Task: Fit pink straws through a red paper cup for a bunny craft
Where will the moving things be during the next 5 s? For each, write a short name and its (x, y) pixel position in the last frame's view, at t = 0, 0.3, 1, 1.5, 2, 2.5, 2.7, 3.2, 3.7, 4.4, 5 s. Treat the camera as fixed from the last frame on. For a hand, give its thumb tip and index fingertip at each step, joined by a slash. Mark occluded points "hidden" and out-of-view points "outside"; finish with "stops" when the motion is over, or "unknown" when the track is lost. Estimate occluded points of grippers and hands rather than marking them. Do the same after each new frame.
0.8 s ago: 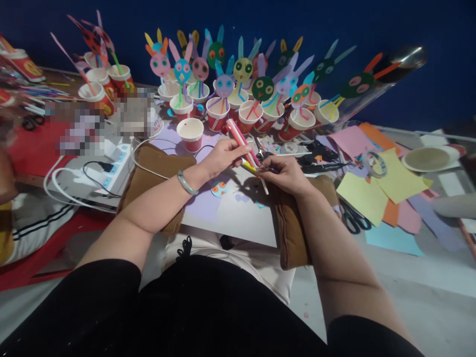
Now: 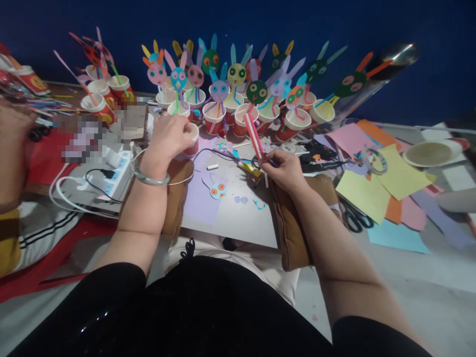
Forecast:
red paper cup: (191, 139) (202, 129) (223, 129) (233, 151) (230, 163) (230, 163) (230, 163) (230, 163) (230, 159) (245, 155) (252, 163)
bunch of pink straws: (254, 141) (254, 140) (255, 145) (260, 132) (241, 149) (227, 140) (227, 142) (238, 152) (298, 131) (342, 174) (289, 177)
small black-handled scissors: (257, 163) (257, 162) (258, 162) (261, 160) (264, 154) (263, 156) (260, 157) (262, 154) (262, 154) hidden hidden
left hand: (194, 138)/(190, 137) (201, 138)/(196, 140) (213, 117)/(217, 118) (234, 158)/(226, 161) (253, 154)/(244, 149) (237, 131)/(231, 139) (239, 136)/(233, 141) (252, 154)/(241, 157) (231, 177)/(238, 130) (250, 170)/(249, 138) (259, 177)/(259, 151)
right hand: (260, 162)/(266, 166) (260, 161)/(267, 166) (258, 161)/(266, 167) (262, 157)/(266, 160) (253, 169)/(255, 170) (266, 159)/(267, 158) (264, 165)/(262, 159) (244, 178)/(247, 175) (278, 146)/(280, 145) (279, 164)/(278, 159) (253, 167)/(254, 165)

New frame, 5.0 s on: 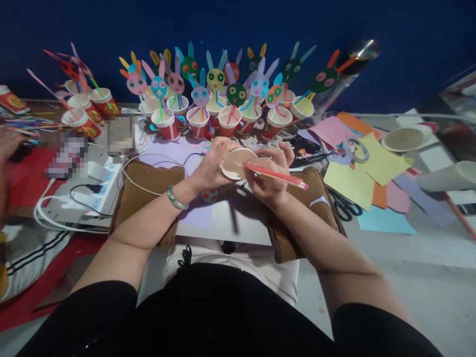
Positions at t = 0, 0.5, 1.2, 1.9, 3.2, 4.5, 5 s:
red paper cup: (237, 165) (238, 167) (239, 167) (243, 168) (255, 158) (260, 156) (261, 156)
bunch of pink straws: (274, 175) (274, 176) (272, 175) (280, 165) (298, 149) (297, 146) (294, 146)
left hand: (246, 177)/(244, 152) (246, 182)/(245, 152) (247, 181)/(246, 153) (247, 187)/(250, 154) (243, 166)/(229, 149) (242, 169)/(243, 150) (240, 169)/(248, 151)
right hand: (239, 168)/(241, 166) (243, 167)/(243, 165) (244, 166)/(243, 165) (242, 166)/(248, 163) (256, 151)/(266, 151) (252, 155)/(257, 148) (256, 152)/(258, 146)

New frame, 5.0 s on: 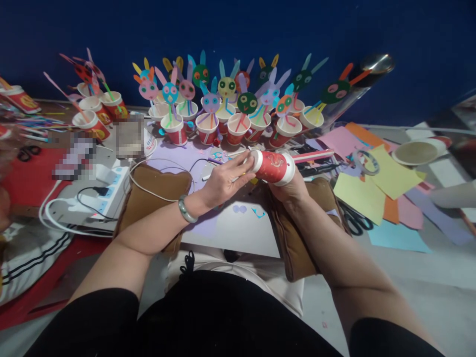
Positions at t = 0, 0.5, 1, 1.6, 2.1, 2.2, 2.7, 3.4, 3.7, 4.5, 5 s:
red paper cup: (273, 167) (275, 168) (275, 169) (276, 169) (275, 171) (274, 170) (268, 167) (264, 169) (260, 163) stops
bunch of pink straws: (307, 158) (304, 155) (307, 153) (314, 154) (310, 155) (308, 156) (311, 158) (322, 157) (315, 153) (327, 160) (319, 163)
left hand: (250, 178)/(258, 160) (251, 179)/(258, 159) (252, 180)/(260, 160) (253, 181)/(260, 161) (256, 182)/(257, 164) (255, 178)/(256, 165) (241, 163)/(240, 164) (248, 170)/(241, 169) stops
right hand: (267, 162)/(268, 156) (271, 160)/(269, 155) (266, 164)/(266, 157) (271, 164)/(266, 159) (262, 171)/(260, 159) (262, 170)/(261, 160) (264, 163)/(265, 159) (258, 173)/(265, 167) (284, 153)/(275, 159) (284, 164)/(276, 168) (294, 165)/(286, 156)

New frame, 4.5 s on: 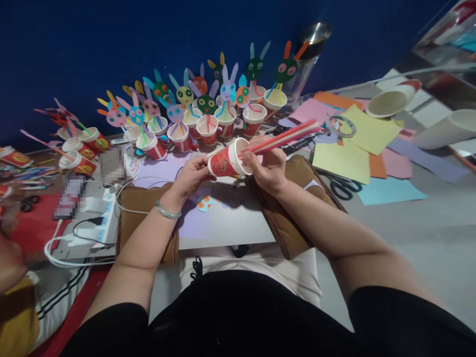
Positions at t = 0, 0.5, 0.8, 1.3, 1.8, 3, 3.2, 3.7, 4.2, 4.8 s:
red paper cup: (229, 160) (228, 161) (228, 165) (225, 166) (222, 166) (219, 171) (221, 174) (225, 179) stops
bunch of pink straws: (280, 139) (273, 144) (278, 155) (263, 170) (253, 166) (248, 170) (249, 165) (247, 167) (240, 165) (240, 167)
left hand: (221, 166)/(213, 167) (221, 169)/(214, 167) (219, 168)/(215, 164) (220, 162)/(221, 159) (214, 156)/(216, 158) (229, 193)/(230, 162) (229, 196)/(230, 162) (231, 196)/(233, 163) (231, 197)/(232, 164) (230, 195)/(231, 174)
right hand: (244, 153)/(241, 159) (251, 152)/(245, 145) (243, 165)/(238, 158) (230, 182)/(237, 164) (231, 173)/(231, 164) (227, 176)/(231, 171) (229, 170)/(232, 167) (225, 174)/(229, 170) (224, 174)/(228, 171) (229, 174)/(234, 170)

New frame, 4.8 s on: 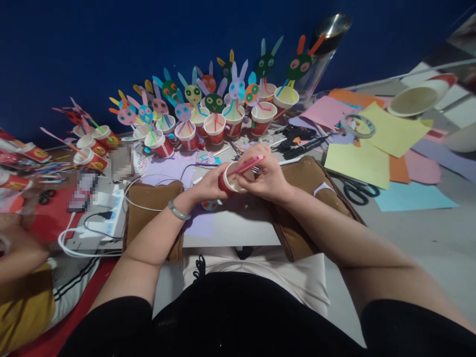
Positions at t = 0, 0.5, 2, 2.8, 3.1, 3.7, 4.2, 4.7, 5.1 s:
red paper cup: (231, 178) (231, 178) (229, 179) (232, 177) (233, 176) (234, 176) (224, 160) (228, 162) (218, 179)
bunch of pink straws: (246, 167) (255, 171) (254, 176) (251, 175) (253, 164) (248, 165) (227, 139) (225, 143) (209, 162)
right hand: (235, 173)/(240, 170) (235, 174)/(240, 172) (231, 177)/(233, 175) (228, 178)/(229, 176) (240, 163)/(242, 162) (236, 164)/(241, 164) (227, 172)/(241, 153) (227, 176)/(239, 151) (221, 192)/(227, 165)

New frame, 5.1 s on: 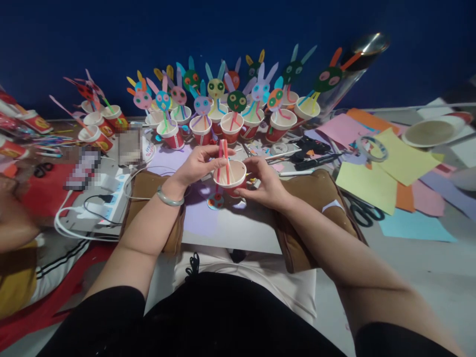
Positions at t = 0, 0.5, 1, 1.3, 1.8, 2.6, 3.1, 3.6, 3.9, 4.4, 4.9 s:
red paper cup: (231, 178) (228, 178) (232, 177) (231, 179) (234, 177) (235, 179) (238, 176) (240, 174) (239, 174) (239, 174) (236, 180)
bunch of pink straws: (225, 160) (222, 154) (224, 155) (221, 158) (224, 157) (222, 161) (222, 154) (220, 152) (218, 152) (219, 153) (223, 161)
left hand: (230, 163)/(233, 156) (230, 153)/(229, 154) (227, 152)/(231, 156) (229, 162)/(229, 159) (232, 161)/(226, 161) (232, 171)/(225, 166) (233, 159)/(226, 157) (232, 154)/(223, 154) (231, 153)/(221, 153) (230, 153)/(219, 154) (233, 164)/(223, 160)
right hand: (231, 193)/(241, 166) (231, 191)/(240, 166) (228, 195)/(232, 164) (229, 194)/(231, 165) (230, 192)/(233, 164) (230, 195)/(231, 166) (233, 192)/(236, 162) (232, 190)/(236, 159) (232, 191)/(236, 159) (232, 190)/(237, 159) (227, 197)/(236, 168)

